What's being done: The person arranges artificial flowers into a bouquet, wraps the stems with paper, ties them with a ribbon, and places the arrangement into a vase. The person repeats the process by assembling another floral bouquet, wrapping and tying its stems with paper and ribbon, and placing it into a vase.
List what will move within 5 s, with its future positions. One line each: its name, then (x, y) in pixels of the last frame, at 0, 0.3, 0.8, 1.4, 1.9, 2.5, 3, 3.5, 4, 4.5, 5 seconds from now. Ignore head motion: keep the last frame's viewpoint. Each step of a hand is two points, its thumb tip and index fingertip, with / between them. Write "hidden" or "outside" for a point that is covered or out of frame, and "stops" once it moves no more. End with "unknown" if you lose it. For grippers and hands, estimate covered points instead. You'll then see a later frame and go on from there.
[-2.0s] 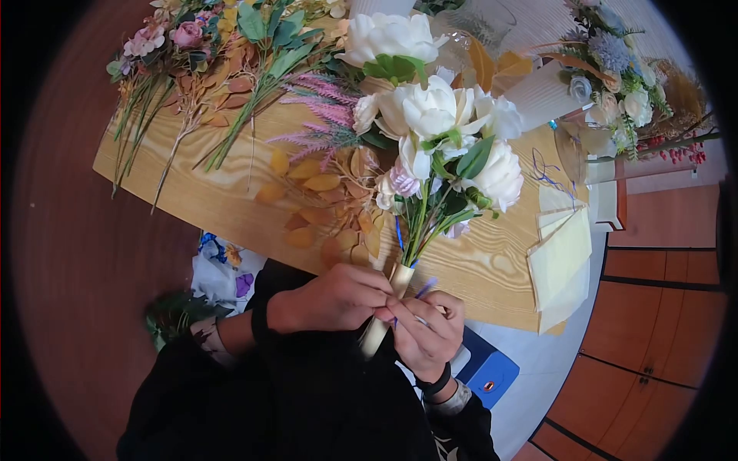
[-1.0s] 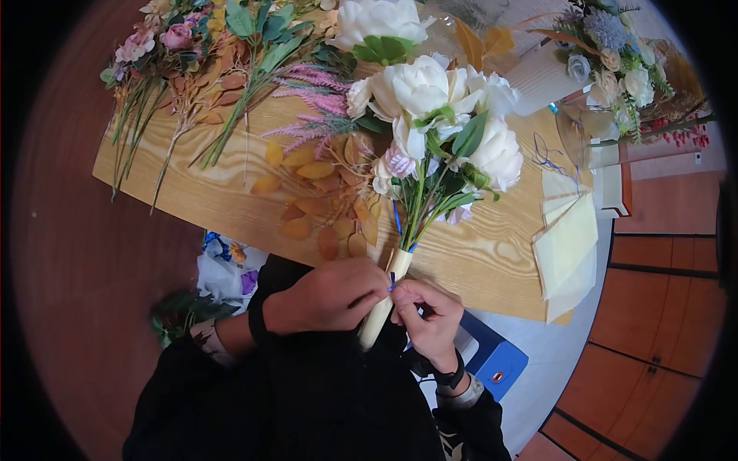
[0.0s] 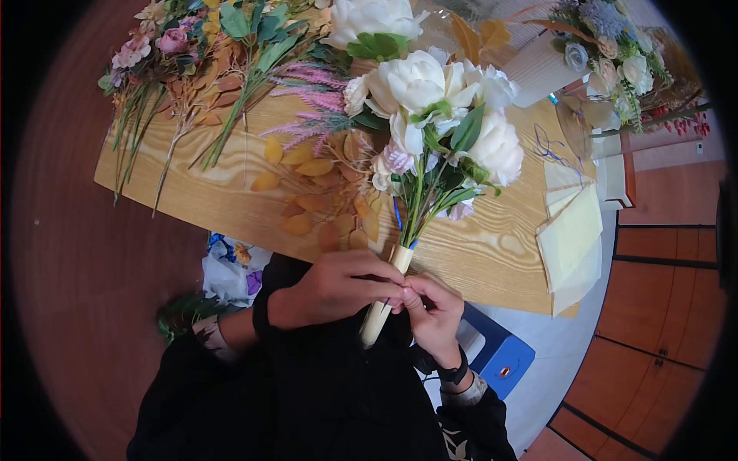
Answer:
left hand: (385, 292)/(399, 291) (373, 278)/(378, 278) (382, 263)/(386, 280) (386, 274)/(382, 277) (385, 276)/(383, 275) (372, 284)/(380, 271) (374, 297)/(364, 291) (393, 296)/(388, 292) (387, 296)/(383, 289) (364, 292)/(374, 276) (376, 290)/(380, 275)
right hand: (402, 287)/(400, 287) (422, 291)/(422, 289) (428, 291)/(411, 304) (428, 276)/(416, 297) (419, 277)/(405, 294) (420, 280)/(402, 295) (417, 280)/(400, 292) (424, 281)/(408, 295) (412, 286)/(400, 296) stops

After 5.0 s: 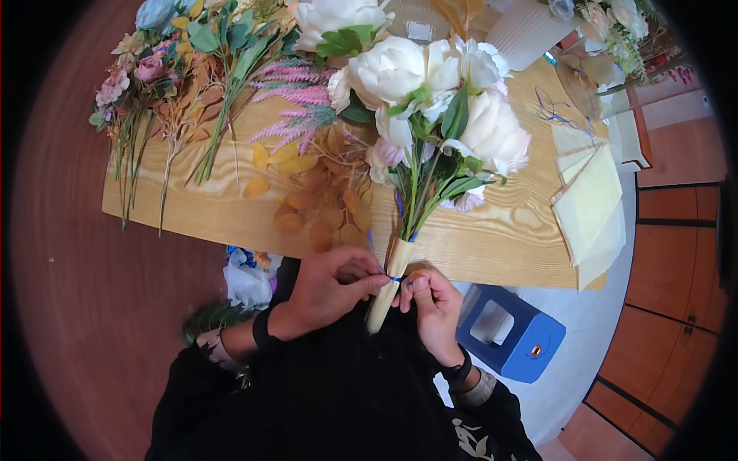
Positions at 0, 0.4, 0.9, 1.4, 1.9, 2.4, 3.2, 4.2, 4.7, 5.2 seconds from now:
white, pink and peach flower bouquet: (421, 120) (421, 119) (420, 120) (419, 121) (414, 123) (409, 124) (410, 122) (404, 119) (410, 117) (412, 118)
left hand: (381, 282)/(384, 266) (381, 286)/(392, 276) (368, 289)/(390, 284) (374, 294)/(393, 289) (390, 288)/(395, 288) (391, 284)/(394, 280) (386, 283)/(385, 279) (380, 295)/(383, 280) (379, 287)/(385, 277) (383, 281)/(387, 277)
right hand: (418, 275)/(407, 286) (418, 276)/(407, 286) (419, 275)/(406, 287) (419, 277)/(408, 286) (426, 276)/(413, 285) (422, 307)/(417, 310) (404, 282)/(405, 278) (393, 281)/(395, 278) stops

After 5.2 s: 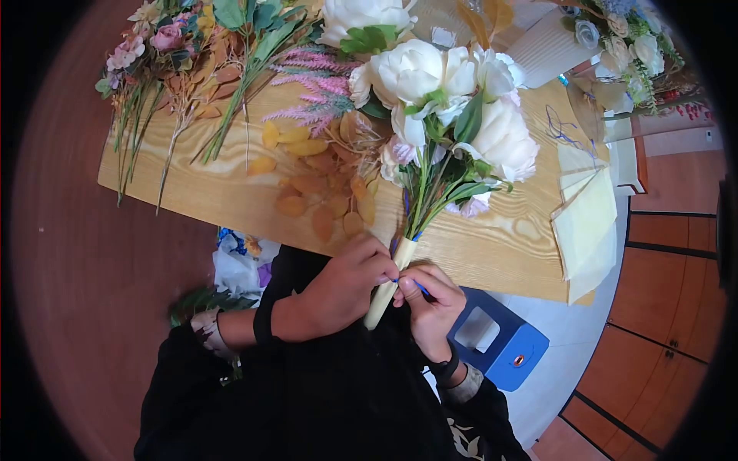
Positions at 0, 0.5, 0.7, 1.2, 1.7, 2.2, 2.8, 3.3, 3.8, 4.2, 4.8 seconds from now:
white, pink and peach flower bouquet: (434, 122) (433, 122) (433, 122) (438, 121) (484, 80) (471, 22) (542, 15) (469, 36) (576, 12) outside (460, 65)
left hand: (390, 279)/(394, 276) (389, 288)/(402, 278) (378, 289)/(396, 281) (400, 274)/(397, 250) (449, 304)/(443, 270) (468, 141)/(474, 129) (479, 161)/(499, 142) (399, 132)/(415, 99) (532, 83)/(520, 11) (479, 101)/(495, 45) (420, 88)/(429, 52)
right hand: (404, 277)/(401, 275) (405, 278)/(401, 277) (411, 278)/(407, 278) (442, 257)/(446, 240) (439, 262)/(448, 268) (465, 133)/(498, 106) (510, 142)/(536, 107) (489, 131)/(522, 100) (495, 106)/(516, 80) (491, 122)/(502, 84) (508, 109)/(514, 80)

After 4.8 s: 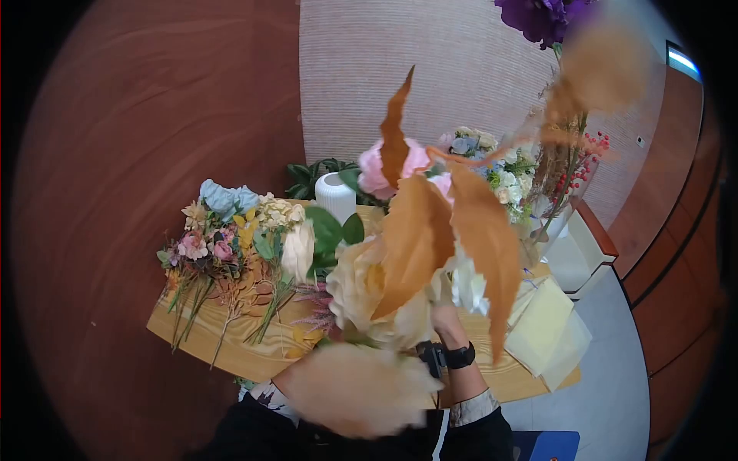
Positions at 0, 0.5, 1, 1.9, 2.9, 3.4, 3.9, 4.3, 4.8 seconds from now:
white, pink and peach flower bouquet: (386, 282) (482, 262) (488, 261) (443, 246) (379, 278) (372, 261) (349, 177) (332, 74) (384, 78)
left hand: (365, 302)/(369, 282) (408, 299)/(398, 279) (387, 308)/(383, 294) (408, 327)/(404, 318) (359, 370)/(359, 357) (345, 345)/(350, 332) (359, 242)/(368, 223) (370, 116)/(351, 89) (414, 102)/(395, 84)
right hand: (422, 293)/(422, 275) (427, 315)/(431, 299) (452, 314)/(462, 299) (411, 312)/(417, 285) (396, 346)/(395, 323) (399, 330)/(401, 307) (406, 250)/(373, 228) (394, 243)/(390, 236) (411, 272)/(405, 272)

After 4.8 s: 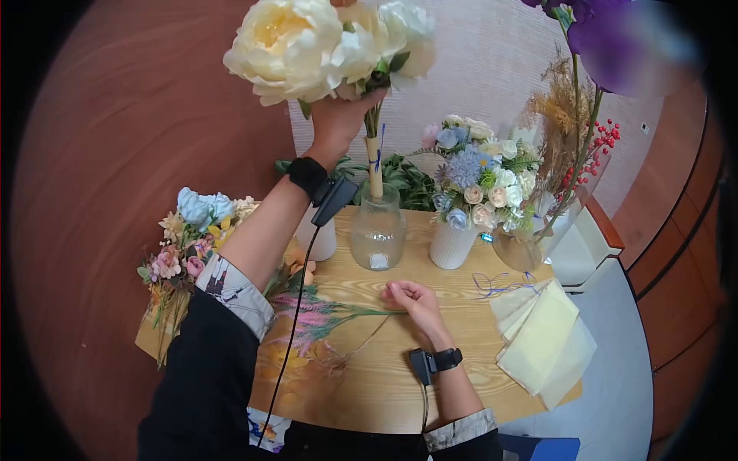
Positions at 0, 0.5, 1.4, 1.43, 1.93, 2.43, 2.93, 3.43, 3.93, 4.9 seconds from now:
white, pink and peach flower bouquet: (352, 63) (254, 39) (313, 156) (317, 159) (317, 157) (327, 155) (340, 146) (340, 146) (340, 146) (334, 149)
left hand: (384, 90)/(361, 69) (288, 43)/(276, 33) (305, 187)/(295, 168) (307, 187)/(295, 167) (304, 183)/(277, 158) (311, 214)/(298, 181) (314, 218)/(297, 183) (307, 221)/(285, 180) (313, 210)/(288, 179) (313, 194)/(300, 178)

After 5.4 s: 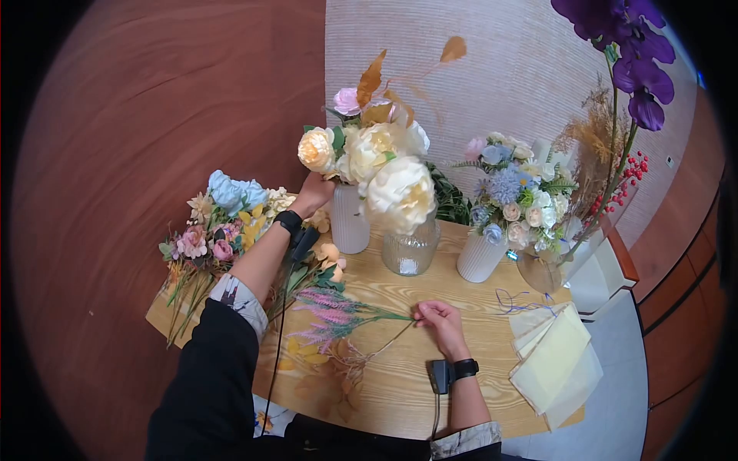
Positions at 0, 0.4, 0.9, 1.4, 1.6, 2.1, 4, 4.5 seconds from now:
white, pink and peach flower bouquet: (369, 159) (370, 162) (361, 151) (337, 144) stops
peach flower sprig with green leaves: (314, 267) (314, 267) (314, 267) (314, 267) (314, 267) (314, 267) (250, 240) (224, 276)
left hand: (339, 178)/(342, 167) (348, 193)/(318, 165) (370, 188)/(360, 160) (313, 161)/(297, 155) (314, 174)/(295, 162) (299, 230)/(302, 222) (249, 300)/(254, 291) (228, 338)/(244, 346)

